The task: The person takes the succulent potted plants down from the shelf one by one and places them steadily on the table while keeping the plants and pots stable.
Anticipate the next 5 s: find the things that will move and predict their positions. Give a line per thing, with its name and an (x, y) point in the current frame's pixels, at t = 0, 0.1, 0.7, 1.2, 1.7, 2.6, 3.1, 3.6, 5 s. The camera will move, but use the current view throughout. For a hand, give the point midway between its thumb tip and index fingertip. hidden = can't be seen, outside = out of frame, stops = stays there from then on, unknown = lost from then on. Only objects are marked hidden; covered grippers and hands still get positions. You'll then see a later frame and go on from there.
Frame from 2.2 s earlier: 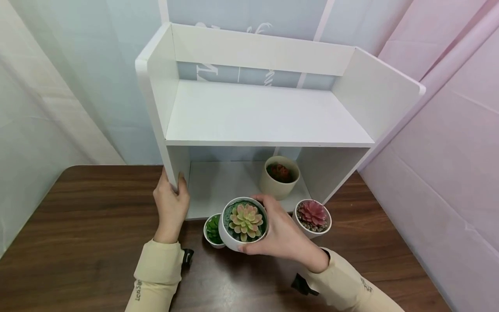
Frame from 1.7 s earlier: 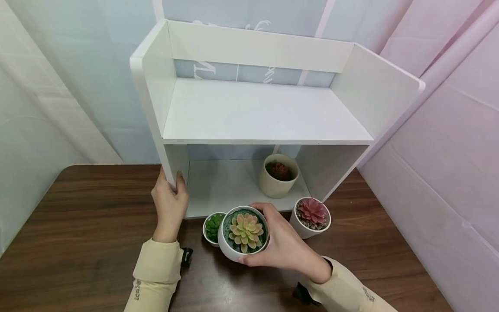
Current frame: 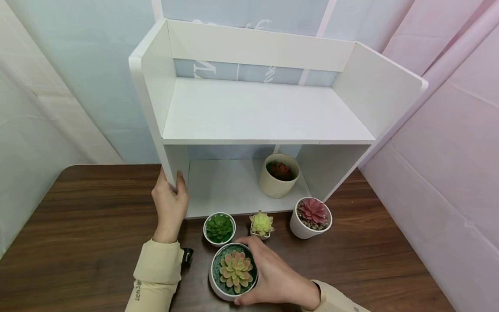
right hand: (236, 273) (236, 273) (236, 271) (235, 270) (238, 266) (247, 241) (262, 212) (274, 190) (285, 165)

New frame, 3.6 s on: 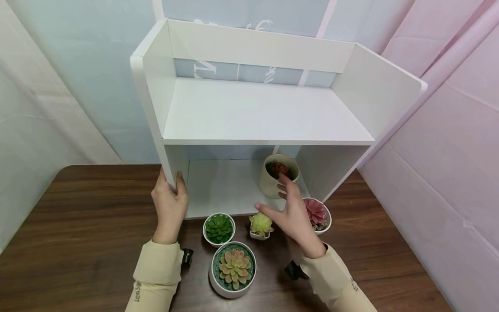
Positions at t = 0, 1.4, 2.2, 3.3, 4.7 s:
right hand: (274, 190) (285, 166) (284, 168) stops

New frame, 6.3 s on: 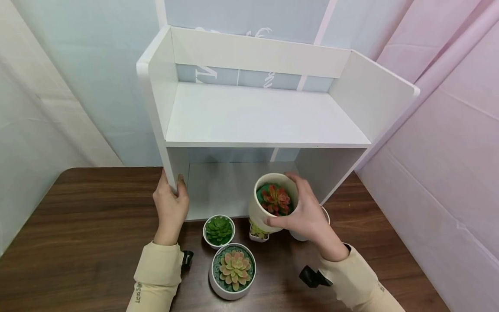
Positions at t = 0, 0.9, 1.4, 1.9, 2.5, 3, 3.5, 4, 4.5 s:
cream pot with red succulent: (274, 201) (283, 233) (289, 248) (291, 259) (285, 262) (283, 260) (282, 258) (282, 259) hidden
right hand: (280, 197) (288, 232) (292, 249) (293, 259) (287, 262) stops

